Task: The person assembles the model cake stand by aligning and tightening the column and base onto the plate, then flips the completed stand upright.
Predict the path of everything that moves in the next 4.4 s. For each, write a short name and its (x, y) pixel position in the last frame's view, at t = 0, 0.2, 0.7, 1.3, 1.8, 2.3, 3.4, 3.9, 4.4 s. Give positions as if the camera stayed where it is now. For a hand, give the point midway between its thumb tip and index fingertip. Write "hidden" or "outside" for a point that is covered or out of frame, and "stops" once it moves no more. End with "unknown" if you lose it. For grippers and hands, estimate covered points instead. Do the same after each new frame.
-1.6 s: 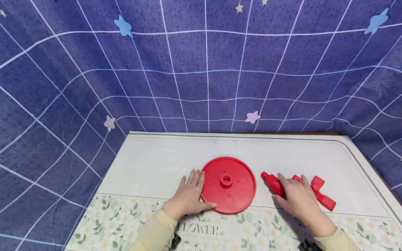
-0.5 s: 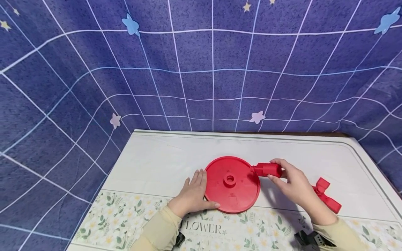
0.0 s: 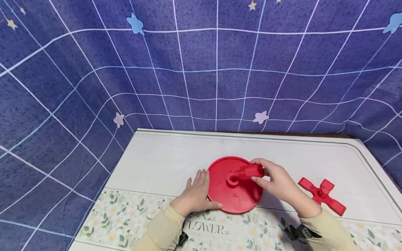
red cylindrical column: (249, 172) (245, 173) (241, 174) (236, 175) stops
right hand: (247, 172) (241, 173) (238, 173) (230, 171) (226, 168) stops

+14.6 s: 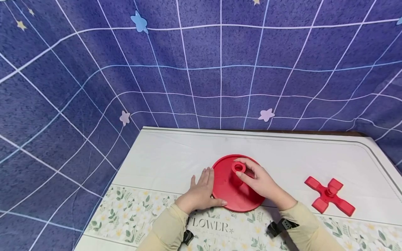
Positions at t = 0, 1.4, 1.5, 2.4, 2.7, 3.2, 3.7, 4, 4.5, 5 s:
red cross-shaped base: (329, 195) (329, 195) (329, 195) (329, 195) (329, 195) (329, 195) (329, 195) (330, 194) (327, 186) (304, 179)
right hand: (231, 168) (230, 169) (231, 169) (231, 169) (234, 168) (299, 169) (337, 198) (341, 208) (342, 193) (306, 167)

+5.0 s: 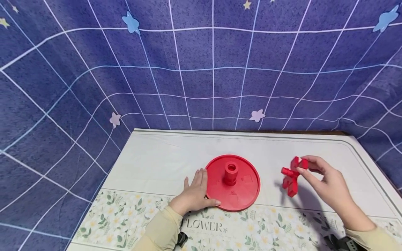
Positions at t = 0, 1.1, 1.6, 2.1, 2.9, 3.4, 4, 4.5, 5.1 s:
red cross-shaped base: (294, 174) (238, 164) (233, 161) (231, 162) stops
right hand: (295, 165) (227, 154) (216, 162) (210, 171) (235, 152) (245, 164) (239, 180) (234, 181) (248, 161)

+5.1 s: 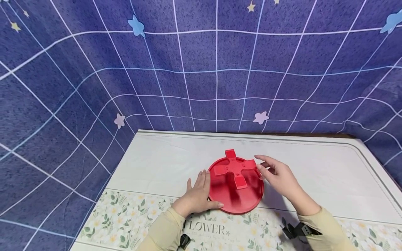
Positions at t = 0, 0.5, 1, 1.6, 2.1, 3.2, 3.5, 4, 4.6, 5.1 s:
right hand: (251, 163) (250, 175) (238, 183) (235, 183) (251, 164) (238, 184) (233, 185) (245, 176) (250, 171) (248, 179)

